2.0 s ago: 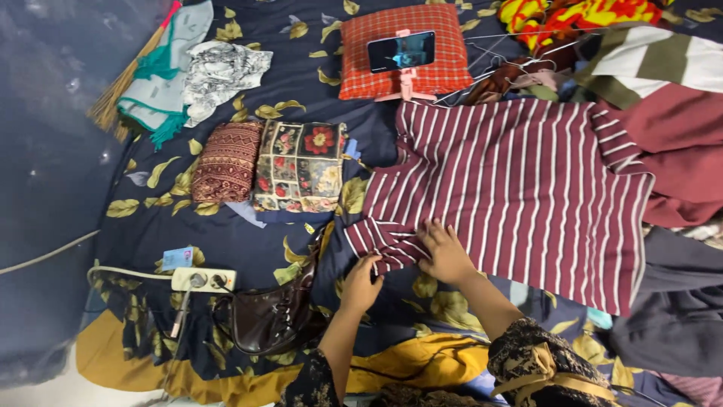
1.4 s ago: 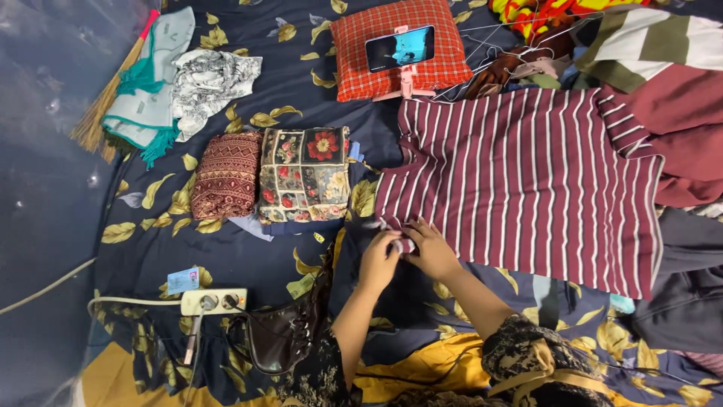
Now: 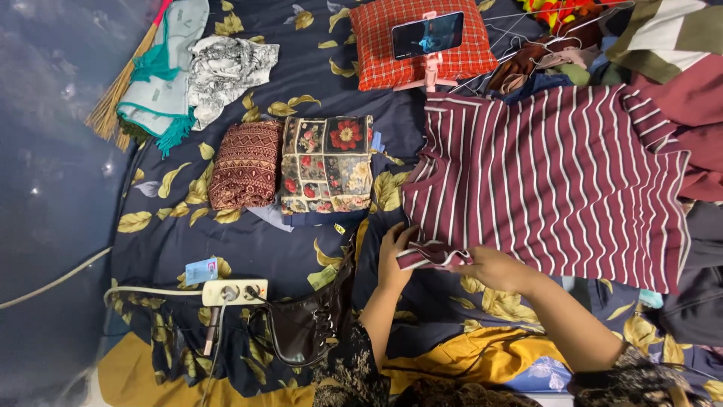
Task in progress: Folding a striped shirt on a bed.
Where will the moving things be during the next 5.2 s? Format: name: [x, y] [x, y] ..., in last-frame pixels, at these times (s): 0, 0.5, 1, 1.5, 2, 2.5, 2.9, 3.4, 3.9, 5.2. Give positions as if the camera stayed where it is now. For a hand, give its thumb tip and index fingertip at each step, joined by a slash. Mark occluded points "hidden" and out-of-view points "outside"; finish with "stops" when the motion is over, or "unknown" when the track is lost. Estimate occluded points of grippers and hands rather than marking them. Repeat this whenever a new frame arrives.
left hand: [425, 257]/[415, 229] [398, 223]/[403, 212] [399, 233]/[394, 237] [397, 230]/[388, 227] [404, 212]/[394, 223] [407, 202]/[401, 206] [390, 200]/[387, 201] [416, 210]/[402, 200] [405, 205]/[396, 209] [400, 242]/[389, 238]
right hand: [455, 268]/[470, 265] [484, 228]/[493, 231] [467, 161]/[474, 173] [483, 210]/[489, 201] [483, 223]/[485, 206] [482, 223]/[485, 206] [482, 224]/[484, 207] [473, 211]/[484, 204] [479, 195]/[481, 196] [515, 228]/[521, 226]

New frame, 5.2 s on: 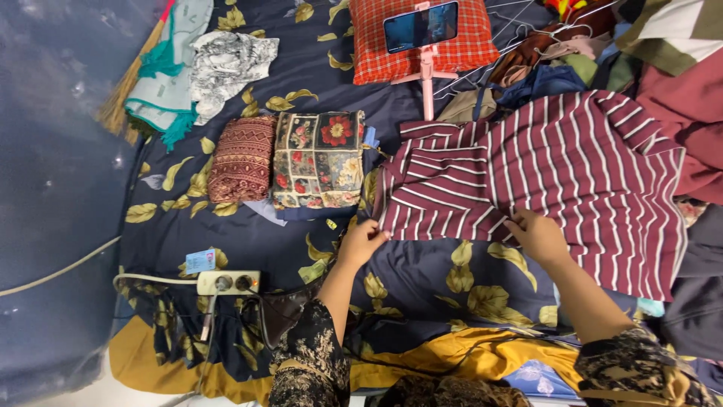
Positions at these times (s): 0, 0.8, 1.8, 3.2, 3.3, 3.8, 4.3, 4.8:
maroon shirt with white stripes: [533, 181] [534, 180] [545, 184] [575, 183] [577, 182] [579, 185] [573, 180] [575, 175]
left hand: [385, 230]/[376, 225] [371, 212]/[366, 211] [421, 237]/[412, 217] [533, 250]/[525, 244] [533, 248]/[527, 241] [533, 238]/[526, 233] [514, 226]/[501, 221] [499, 200]/[487, 197]
right hand: [506, 221]/[513, 220] [520, 229]/[525, 218] [566, 261]/[562, 247] [599, 262]/[591, 253] [609, 262]/[600, 252] outside/[713, 251] outside outside

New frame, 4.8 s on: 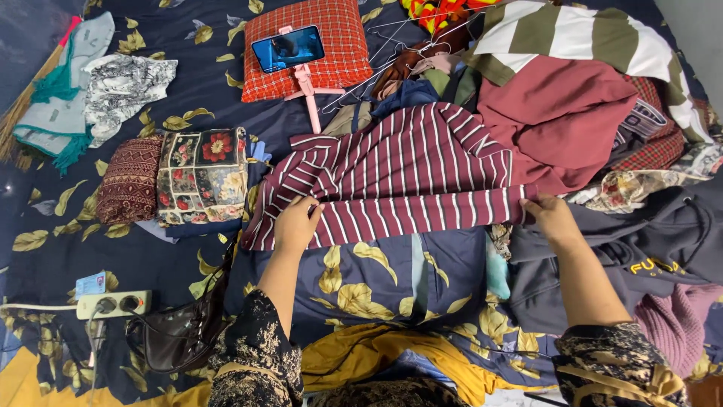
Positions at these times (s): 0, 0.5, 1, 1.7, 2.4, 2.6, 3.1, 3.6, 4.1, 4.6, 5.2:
maroon shirt with white stripes: [390, 179] [386, 176] [385, 178] [397, 170] [340, 183] [335, 185] [339, 189] [341, 187] stops
left hand: [322, 205]/[316, 203] [321, 215]/[315, 200] [288, 243]/[275, 252] [256, 181]/[265, 178] [205, 219]/[189, 219] [205, 211]/[168, 185] [271, 224]/[282, 208] [263, 207]/[264, 204] [260, 194]/[258, 192] [292, 217]/[288, 194] [313, 247]/[296, 213]
right hand: [520, 201]/[516, 199] [503, 198]/[504, 202] [500, 218]/[498, 215] [535, 193]/[533, 195] [443, 233]/[444, 234] [438, 230]/[444, 230] [449, 215]/[451, 214] [446, 199]/[445, 202] [447, 196]/[451, 200] [452, 203]/[452, 212] [453, 213]/[461, 215]

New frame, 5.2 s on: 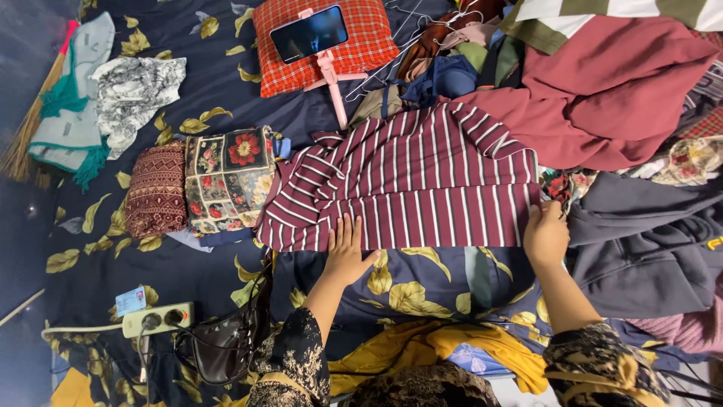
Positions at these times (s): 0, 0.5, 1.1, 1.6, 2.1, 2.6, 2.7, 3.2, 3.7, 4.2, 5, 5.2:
maroon shirt with white stripes: [404, 183] [403, 183] [404, 185] [404, 185] [404, 185] [404, 185] [404, 185] [404, 185] [409, 187] [452, 186] [442, 191] [438, 189]
left hand: [380, 250]/[356, 216] [379, 250]/[355, 216] [373, 222]/[356, 198] [377, 222]/[362, 197] [379, 225]/[362, 201] [393, 248]/[375, 210] [397, 245]/[380, 207] [445, 244]/[444, 204] [450, 240]/[465, 211] [388, 261]/[388, 223] [320, 249]/[308, 237] [321, 240]/[313, 232]
right hand: [536, 204]/[545, 206] [516, 200]/[536, 189] [440, 209]/[457, 181] [486, 208]/[510, 183] [430, 219]/[441, 187] [491, 218]/[520, 190] [493, 218]/[521, 191] [511, 216]/[540, 198] [527, 202]/[538, 200] [622, 180]/[633, 177] [476, 208]/[490, 184] [425, 212]/[435, 191]

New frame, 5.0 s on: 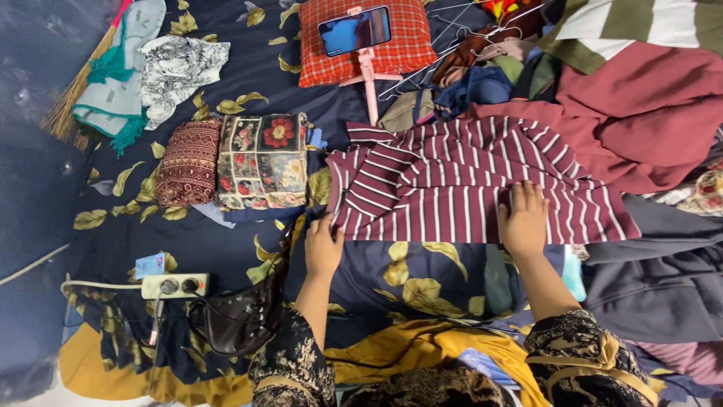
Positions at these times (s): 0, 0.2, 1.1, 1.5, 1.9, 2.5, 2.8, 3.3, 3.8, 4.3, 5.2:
maroon shirt with white stripes: [469, 184] [467, 183] [448, 182] [455, 183] [457, 180] stops
left hand: [342, 228]/[332, 215] [344, 220]/[336, 212] [322, 220]/[316, 218] [325, 226]/[317, 225] [323, 227]/[314, 228] [327, 218]/[323, 216] [313, 210]/[305, 201] [360, 235]/[349, 208] [387, 228]/[379, 200] [522, 232]/[532, 196] [469, 224]/[499, 204]
right hand: [500, 204]/[517, 182] [449, 203]/[461, 184] [372, 144]/[371, 148] [380, 185]/[380, 177] [379, 165]/[395, 168] [394, 239]/[400, 197] [416, 231]/[401, 206] [448, 233]/[436, 207] [523, 227]/[520, 198] [558, 224]/[550, 200] [633, 219]/[616, 193]

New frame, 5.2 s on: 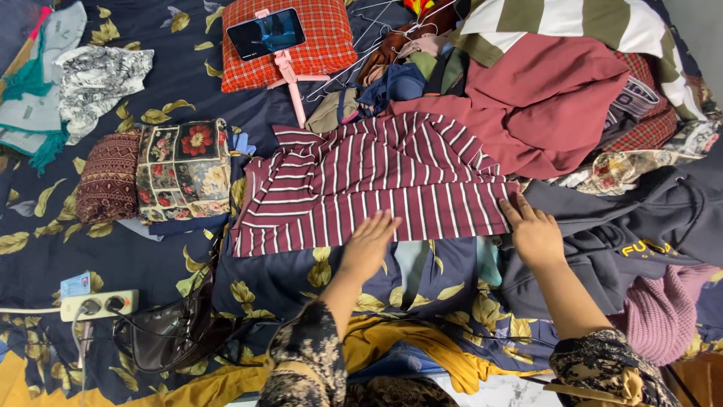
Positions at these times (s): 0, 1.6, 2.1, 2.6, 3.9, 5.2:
maroon shirt with white stripes: [373, 184] [347, 63] [358, 168] [351, 98] [349, 170] [351, 164]
left hand: [372, 236]/[400, 215] [97, 88]/[80, 77] [122, 98]/[120, 84] [106, 135]/[100, 117] [288, 217]/[279, 191] [287, 186]/[285, 183]
right hand: [517, 223]/[502, 199] [592, 57]/[591, 46] [566, 91]/[562, 88] unknown

